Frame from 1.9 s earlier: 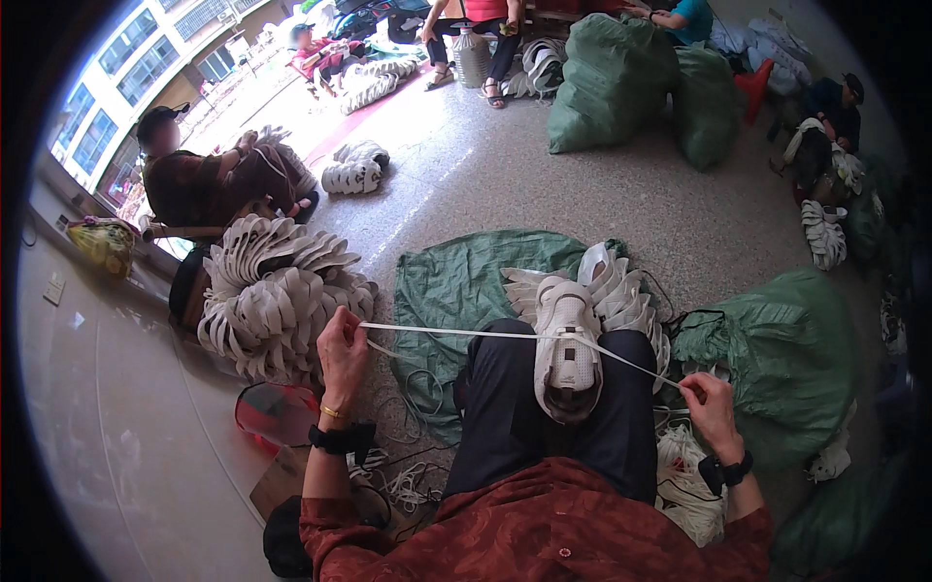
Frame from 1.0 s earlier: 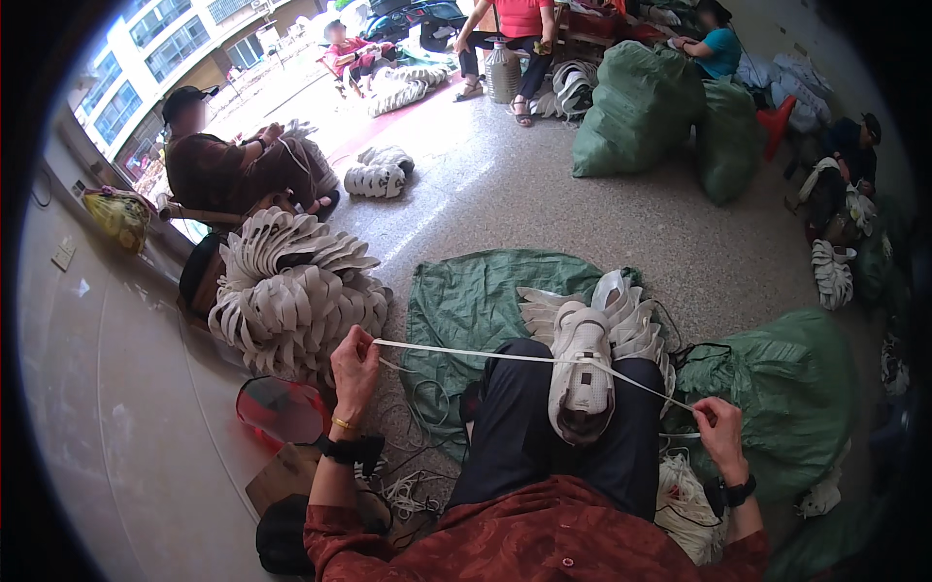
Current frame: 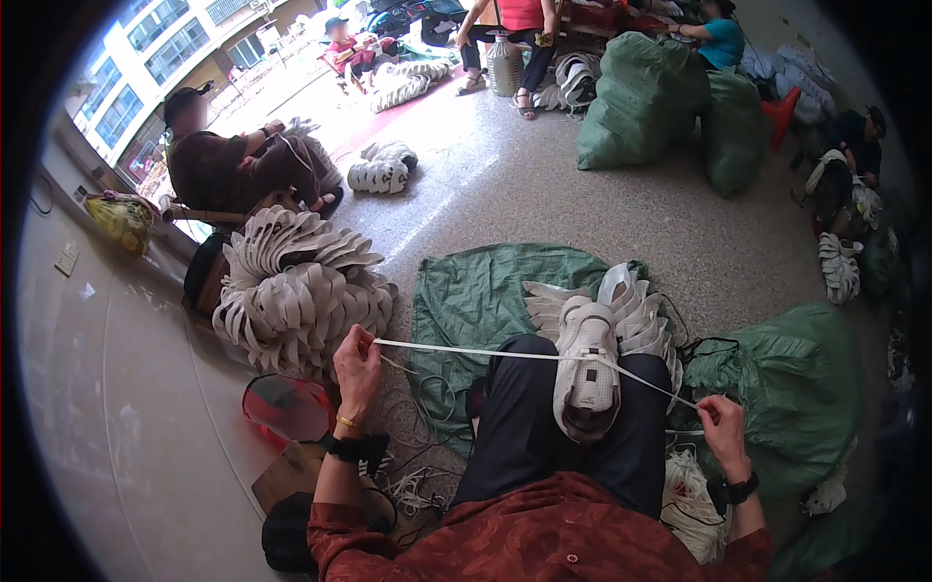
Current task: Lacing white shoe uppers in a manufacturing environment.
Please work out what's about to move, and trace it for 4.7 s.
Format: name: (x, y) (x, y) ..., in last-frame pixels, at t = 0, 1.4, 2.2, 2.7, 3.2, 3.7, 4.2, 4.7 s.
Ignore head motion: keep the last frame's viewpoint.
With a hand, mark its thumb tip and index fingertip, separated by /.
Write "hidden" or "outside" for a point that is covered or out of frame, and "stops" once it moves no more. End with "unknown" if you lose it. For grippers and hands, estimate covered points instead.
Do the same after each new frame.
left hand: (373, 343)/(369, 342) (364, 341)/(358, 343) (283, 325)/(282, 330) (306, 337)/(303, 339) (347, 305)/(341, 304) (486, 409)/(480, 412) (539, 384)/(534, 382) (551, 363)/(545, 360)
right hand: (704, 411)/(704, 407) (764, 381)/(765, 377) (798, 388)/(796, 386) (799, 406)/(797, 404) (775, 399)/(778, 400) (700, 409)/(691, 407) (630, 390)/(626, 382) (618, 352)/(614, 342)

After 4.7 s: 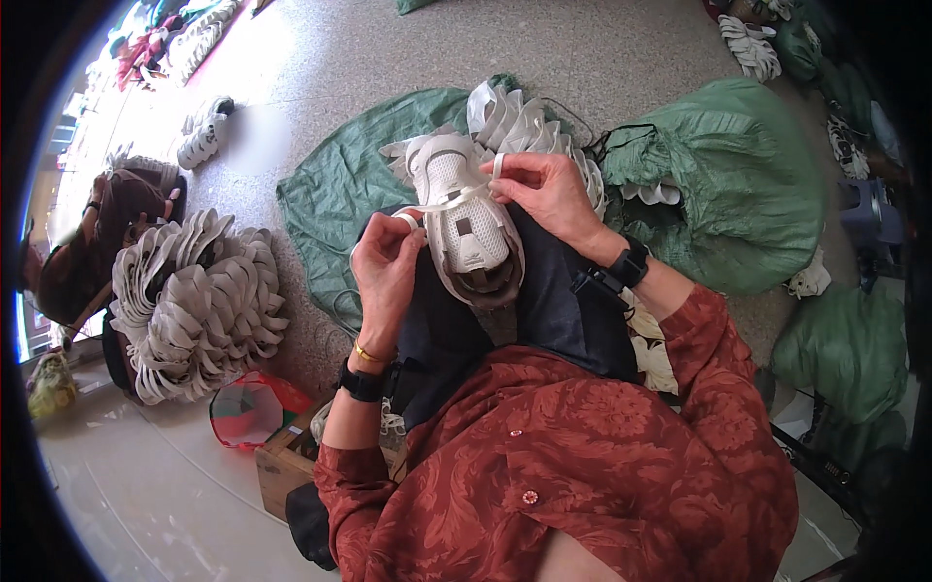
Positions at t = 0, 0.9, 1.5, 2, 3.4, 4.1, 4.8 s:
white shoelace: (454, 201) (456, 200) (459, 197) (458, 200) (457, 203) (433, 212) (453, 190)
left hand: (419, 231)/(409, 231) (425, 213)/(417, 215) (434, 215)/(425, 214) (430, 216)/(414, 213) (443, 231)/(432, 220) (439, 229)/(431, 222) (439, 221)/(427, 224)
right hand: (494, 182)/(485, 171) (490, 191)/(498, 180) (489, 190)/(501, 185) (489, 206)/(497, 189) (506, 208)/(497, 197) (448, 224)/(449, 214) (494, 115)/(490, 126)

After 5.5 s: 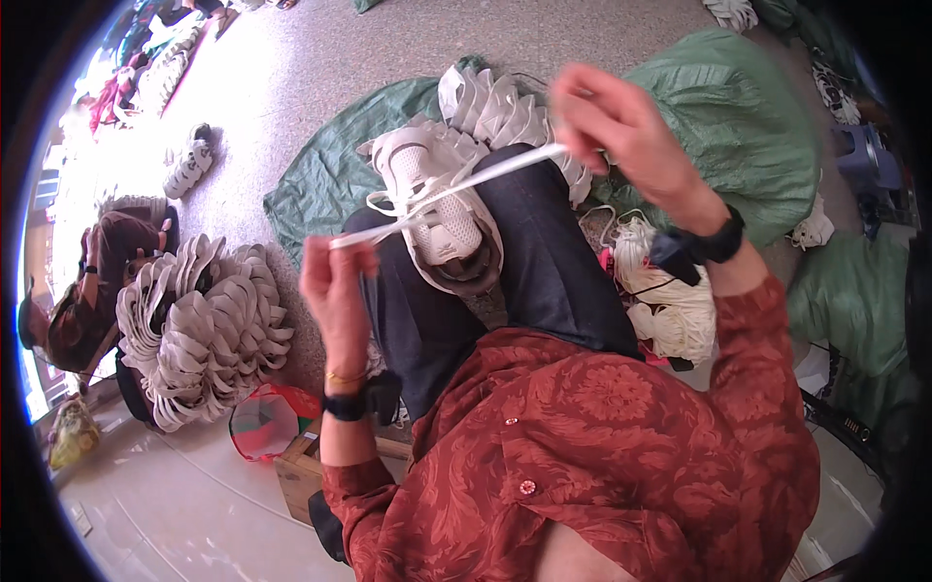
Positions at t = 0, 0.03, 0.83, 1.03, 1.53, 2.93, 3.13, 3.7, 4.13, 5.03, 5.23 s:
left hand: (336, 242)/(345, 247) (313, 253)/(324, 257) (378, 221)/(364, 215) (388, 206)/(377, 204) (412, 217)/(402, 217) (398, 264)/(391, 259) (395, 254)/(387, 252) (380, 247)/(372, 250) (352, 277)/(346, 279) (249, 351)/(243, 352) (241, 364)/(235, 363)
right hand: (552, 89)/(544, 102) (592, 98)/(585, 107) (490, 179)/(482, 164) (491, 188)/(495, 184) (590, 196)/(586, 196) (479, 206)/(480, 194) (469, 206)/(472, 192) (473, 194)/(469, 185) (524, 186)/(519, 180) (627, 160)/(619, 152) (648, 158)/(640, 151)

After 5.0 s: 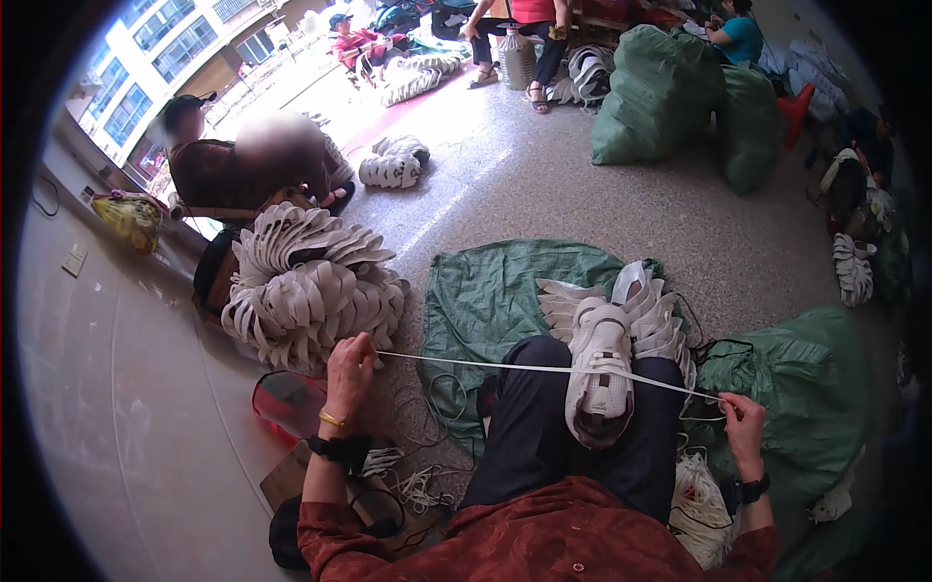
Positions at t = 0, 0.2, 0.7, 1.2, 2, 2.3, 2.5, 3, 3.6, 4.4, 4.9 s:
left hand: (370, 355)/(367, 352) (351, 357)/(348, 351) (324, 358)/(319, 353) (335, 353)/(333, 347) (336, 302)/(336, 304) (483, 407)/(477, 409) (538, 409)/(531, 408) (565, 372)/(559, 373) (573, 362)/(567, 363) (575, 370)/(568, 369) (578, 369)/(566, 366)
right hand: (726, 404)/(724, 396) (740, 408)/(737, 400) (758, 411)/(756, 402) (771, 418)/(767, 411) (752, 392)/(745, 396) (700, 413)/(687, 408) (654, 415)/(646, 405) (635, 366)/(631, 353) (628, 369)/(630, 361) (632, 370)/(640, 371) (629, 387)/(635, 372)

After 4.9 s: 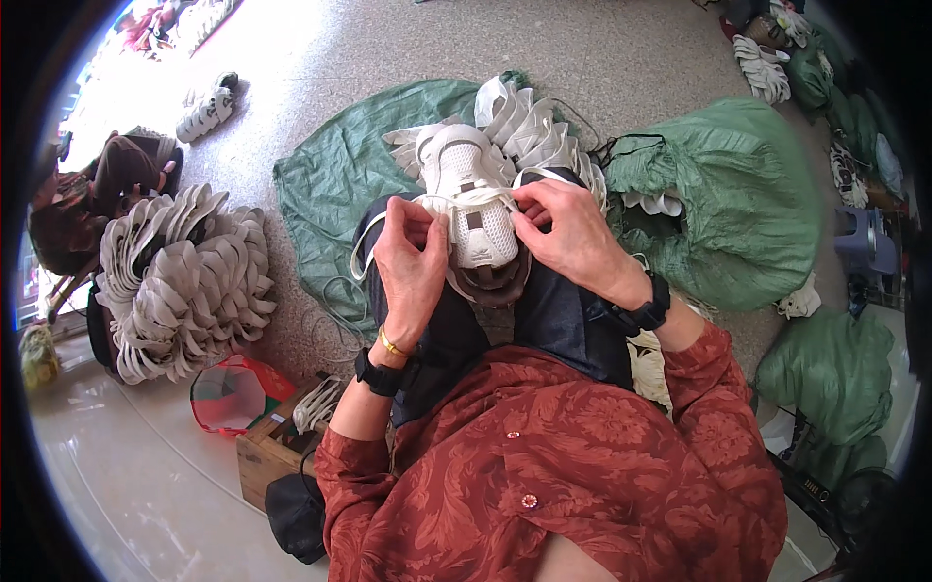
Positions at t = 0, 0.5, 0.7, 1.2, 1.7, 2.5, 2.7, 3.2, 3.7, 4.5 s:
white shoelace: (473, 199) (473, 199) (473, 198) (475, 198) (472, 197) (446, 214) (445, 216) (473, 204) (463, 195) (491, 205)
left hand: (442, 217)/(424, 219) (442, 216)/(427, 221) (442, 217)/(428, 222) (444, 213)/(429, 223) (445, 217)/(431, 219) (448, 235)/(440, 222) (450, 238)/(440, 227) (447, 232)/(440, 227) (481, 223)/(476, 215) (431, 231)/(428, 240)
right hand: (516, 216)/(517, 196) (520, 206)/(518, 197) (515, 208)/(514, 195) (518, 205)/(515, 193) (519, 211)/(514, 204) (462, 228)/(464, 220) (457, 228)/(463, 222) (569, 175)/(568, 185) (483, 164)/(477, 177) (606, 156)/(596, 178)

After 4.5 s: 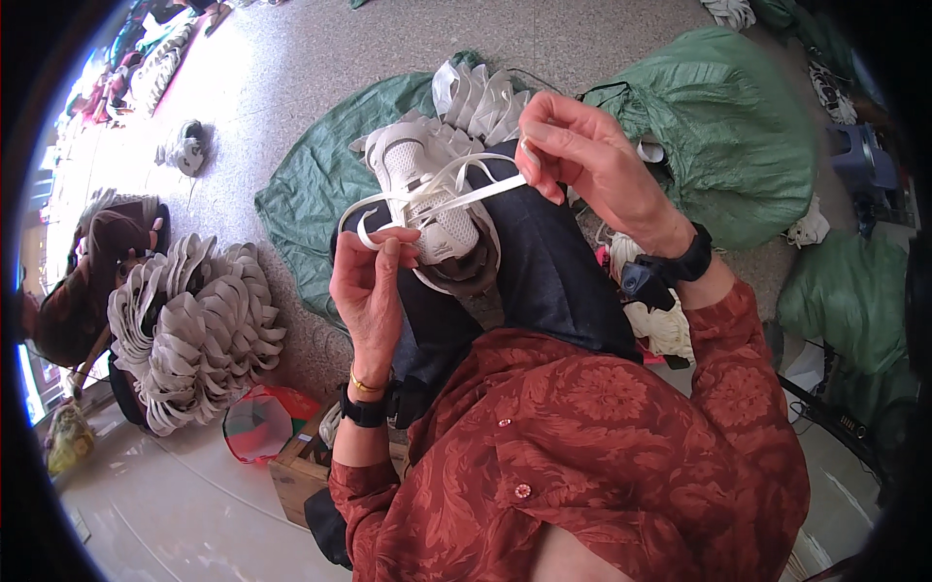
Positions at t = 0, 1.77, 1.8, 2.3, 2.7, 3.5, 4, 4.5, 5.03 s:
white shoelace: (433, 201) (425, 220) (427, 219) (436, 215) (436, 210) stops
left hand: (387, 238)/(387, 247) (295, 318)/(300, 319) (296, 316)/(301, 317) (258, 364)/(264, 364) (312, 300)/(307, 304) (421, 242)/(402, 244) (423, 239)/(405, 241) (423, 232)/(410, 228) (415, 238)/(407, 228)
right hand: (537, 120)/(532, 145) (438, 180)/(436, 185) (436, 179)/(432, 186) (468, 195)/(464, 175) (470, 195)/(468, 182) (458, 186)/(461, 184) (461, 184)/(464, 185) (452, 174)/(459, 179) (467, 206)/(454, 181)

